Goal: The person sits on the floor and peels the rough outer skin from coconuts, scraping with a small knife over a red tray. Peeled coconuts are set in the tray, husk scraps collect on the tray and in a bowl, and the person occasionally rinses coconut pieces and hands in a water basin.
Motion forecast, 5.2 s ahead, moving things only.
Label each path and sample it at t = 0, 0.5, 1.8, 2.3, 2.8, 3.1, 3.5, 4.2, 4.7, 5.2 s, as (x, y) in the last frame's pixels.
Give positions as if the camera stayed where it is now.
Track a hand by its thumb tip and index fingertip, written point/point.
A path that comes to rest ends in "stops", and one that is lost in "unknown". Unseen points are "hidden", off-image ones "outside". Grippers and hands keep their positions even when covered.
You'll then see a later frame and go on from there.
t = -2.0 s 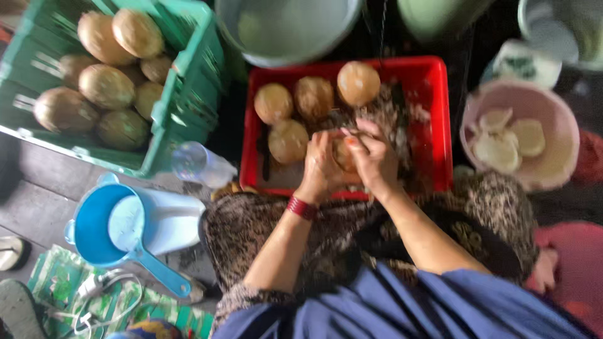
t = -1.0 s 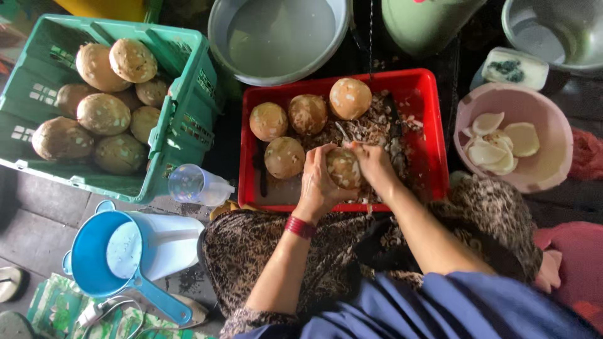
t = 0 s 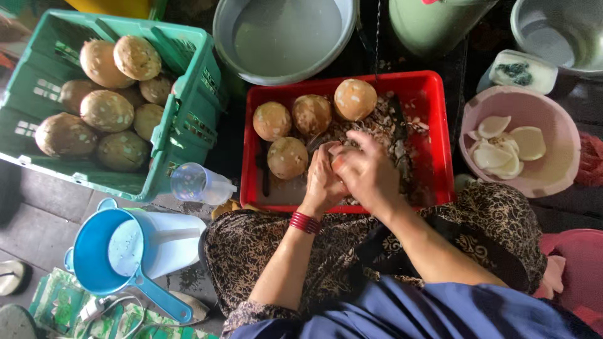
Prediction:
small peeling knife: hidden hidden hidden hidden (342, 125) (360, 127) (356, 125) (350, 121) (356, 124) (361, 126)
left hand: (353, 179)/(340, 144) (358, 179)/(340, 142) (364, 186)/(343, 139) (359, 173)/(336, 135) (363, 182)/(341, 137) (363, 184)/(337, 139) (357, 180)/(338, 142) (360, 180)/(338, 137) (358, 177)/(340, 143) (353, 189)/(327, 140)
right hand: (346, 152)/(349, 150) (344, 152)/(344, 150) (347, 148)/(348, 143) (348, 155)/(348, 151) (352, 146)/(351, 137) (364, 140)/(354, 141) (354, 143)/(356, 134) (350, 142)/(344, 139) (349, 149)/(348, 141) (372, 137)/(359, 140)

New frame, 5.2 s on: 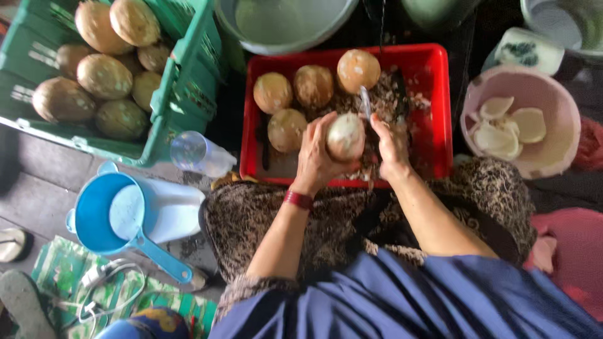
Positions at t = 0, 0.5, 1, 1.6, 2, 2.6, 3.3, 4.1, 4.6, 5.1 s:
small peeling knife: (367, 104) (325, 115) (368, 97) (326, 133) (321, 135) (355, 111) (353, 111) (350, 113) (335, 125) (319, 138)
left hand: (355, 167)/(332, 116) (361, 161)/(328, 115) (357, 167)/(328, 115) (356, 157)/(329, 116) (359, 151)/(336, 119) (360, 165)/(338, 118) (361, 162)/(339, 121) (365, 167)/(346, 125) (362, 167)/(347, 125) (369, 161)/(352, 123)
right hand: (377, 114)/(364, 118) (353, 126)/(354, 119) (377, 114)/(365, 108) (350, 131)/(349, 128) (349, 132)/(350, 128) (363, 126)/(353, 127) (354, 136)/(357, 128) (353, 128)/(347, 124) (354, 132)/(359, 130) (348, 141)/(348, 135)

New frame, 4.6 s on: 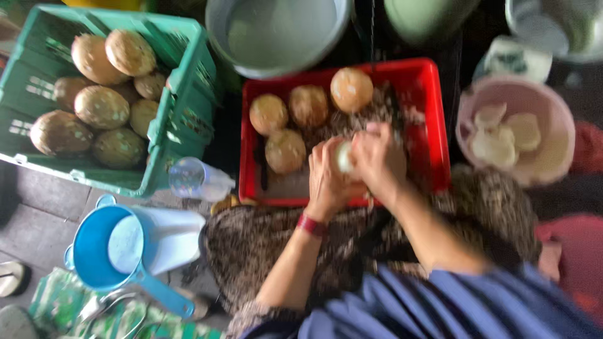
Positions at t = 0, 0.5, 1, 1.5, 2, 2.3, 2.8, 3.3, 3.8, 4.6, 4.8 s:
small peeling knife: (331, 142) (316, 155) hidden hidden hidden hidden (344, 125) (334, 111) (340, 115) (349, 121) (351, 122)
left hand: (360, 182)/(342, 141) (366, 175)/(347, 139) (362, 182)/(339, 140) (361, 172)/(329, 132) (362, 174)/(338, 135) (366, 171)/(345, 133) (364, 176)/(341, 131) (360, 169)/(335, 126) (359, 171)/(335, 125) (358, 165)/(338, 136) (360, 175)/(335, 136)
right hand: (350, 148)/(355, 145) (344, 156)/(344, 151) (353, 139)/(358, 139) (361, 143)/(358, 141) (351, 140)/(349, 135) (354, 141)/(358, 132) (350, 131)/(354, 128) (348, 129)/(348, 130) (353, 148)/(350, 141) (350, 141)/(346, 135) (351, 140)/(344, 143)

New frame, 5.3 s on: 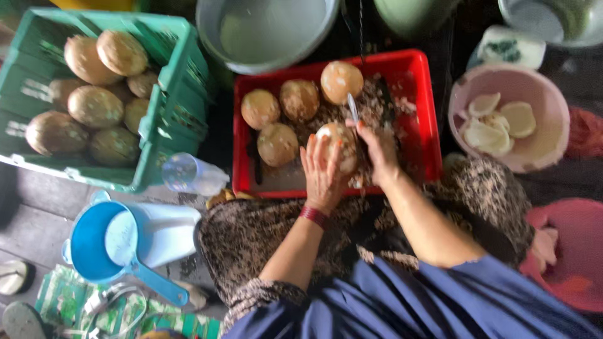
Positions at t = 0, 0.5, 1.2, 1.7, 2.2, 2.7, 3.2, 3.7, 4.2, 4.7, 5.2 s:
partly peeled coconut: (337, 146) (339, 147) (334, 142) (333, 141) (339, 146) (341, 150) (341, 151) (337, 140) (347, 147) (347, 149) (349, 138)
small peeling knife: (353, 110) (343, 115) (336, 107) (315, 147) (331, 109) (331, 113) (354, 113) (322, 142) (349, 105) (349, 108) (319, 137)
left hand: (357, 168)/(336, 136) (353, 166)/(328, 126) (352, 164)/(331, 120) (348, 158)/(325, 124) (349, 167)/(331, 129) (352, 174)/(332, 129) (353, 172)/(327, 130) (354, 160)/(333, 123) (357, 163)/(333, 126) (360, 164)/(338, 129) (366, 165)/(338, 127)
right hand: (358, 127)/(346, 127) (350, 125)/(340, 124) (348, 132)/(345, 128) (338, 142)/(337, 133) (338, 125)/(342, 121) (340, 133)/(336, 130) (363, 121)/(354, 131) (341, 138)/(344, 141) (350, 126)/(348, 124) (352, 131)/(352, 130) (350, 137)/(351, 131)

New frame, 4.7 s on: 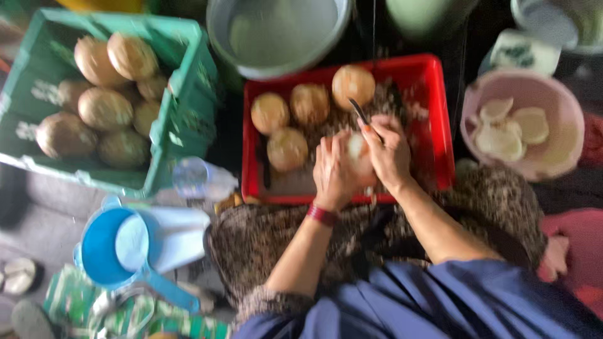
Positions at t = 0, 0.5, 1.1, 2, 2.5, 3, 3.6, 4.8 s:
small peeling knife: (359, 112) (328, 141) (356, 114) (352, 109) (352, 115) (353, 121) hidden hidden

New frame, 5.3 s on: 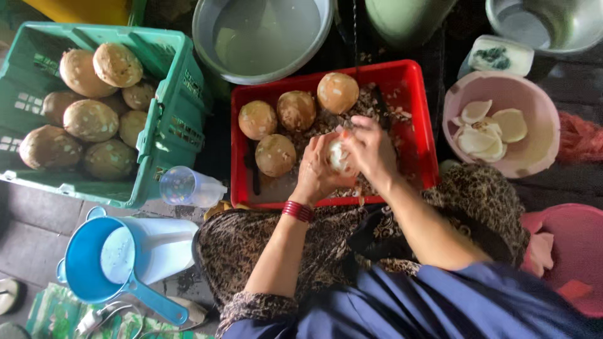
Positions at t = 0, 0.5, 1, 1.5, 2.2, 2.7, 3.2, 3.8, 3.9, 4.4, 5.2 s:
partly peeled coconut: (342, 156) (341, 154) (337, 150) (338, 145) (335, 145) (333, 145) (330, 146) (338, 155) (335, 148) (340, 154) (343, 160)
small peeling knife: (343, 127) (355, 116) (338, 120) (322, 125) (320, 133) (355, 110) (311, 149) (334, 119) (316, 143) (331, 131) (355, 113)
left hand: (356, 179)/(339, 134) (353, 176)/(330, 131) (354, 177)/(336, 134) (357, 173)/(336, 131) (360, 168)/(333, 129) (350, 158)/(320, 131) (351, 167)/(327, 125) (355, 170)/(337, 135) (356, 171)/(337, 135) (356, 172)/(331, 132) (368, 178)/(323, 147)
right hand: (340, 137)/(343, 136) (355, 134)/(349, 137) (341, 140)/(346, 142) (344, 135)/(351, 124) (336, 134)/(346, 124) (358, 124)/(349, 125) (342, 142)/(342, 140) (339, 142)/(339, 143) (339, 144)/(344, 136) (337, 140)/(337, 137) (359, 128)/(350, 127)

